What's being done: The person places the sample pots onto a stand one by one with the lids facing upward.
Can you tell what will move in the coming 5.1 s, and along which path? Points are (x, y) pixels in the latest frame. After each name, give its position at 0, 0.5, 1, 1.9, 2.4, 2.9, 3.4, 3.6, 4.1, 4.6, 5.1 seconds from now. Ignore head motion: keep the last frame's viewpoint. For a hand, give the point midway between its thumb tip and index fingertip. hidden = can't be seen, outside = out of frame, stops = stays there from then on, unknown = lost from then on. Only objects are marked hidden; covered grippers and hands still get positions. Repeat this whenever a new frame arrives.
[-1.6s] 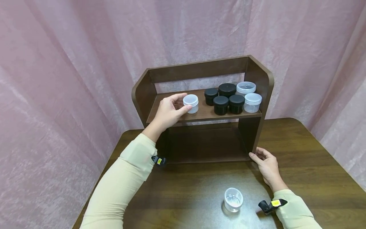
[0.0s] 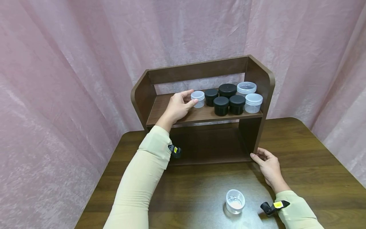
larger clear plastic sample pot: (235, 202) (235, 202) (235, 202) (235, 202) (235, 202) (235, 202) (235, 202) (235, 202) (235, 201) (233, 199) (229, 189)
left hand: (194, 95) (194, 95) (192, 94) (185, 105) (195, 136) (221, 174) (231, 196) (232, 199) (232, 198) (230, 196) (225, 185)

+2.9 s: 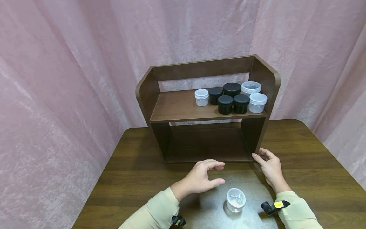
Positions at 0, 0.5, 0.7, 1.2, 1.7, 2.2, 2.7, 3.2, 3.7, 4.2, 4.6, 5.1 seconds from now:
larger clear plastic sample pot: (236, 200) (236, 200) (236, 200) (236, 200) (234, 198) (229, 188) (217, 166) (203, 132) (202, 106) (206, 104) stops
left hand: (223, 172) (232, 194) (233, 197) (232, 197) (231, 194) (227, 184) (213, 163) (198, 129) (197, 101) (202, 99) stops

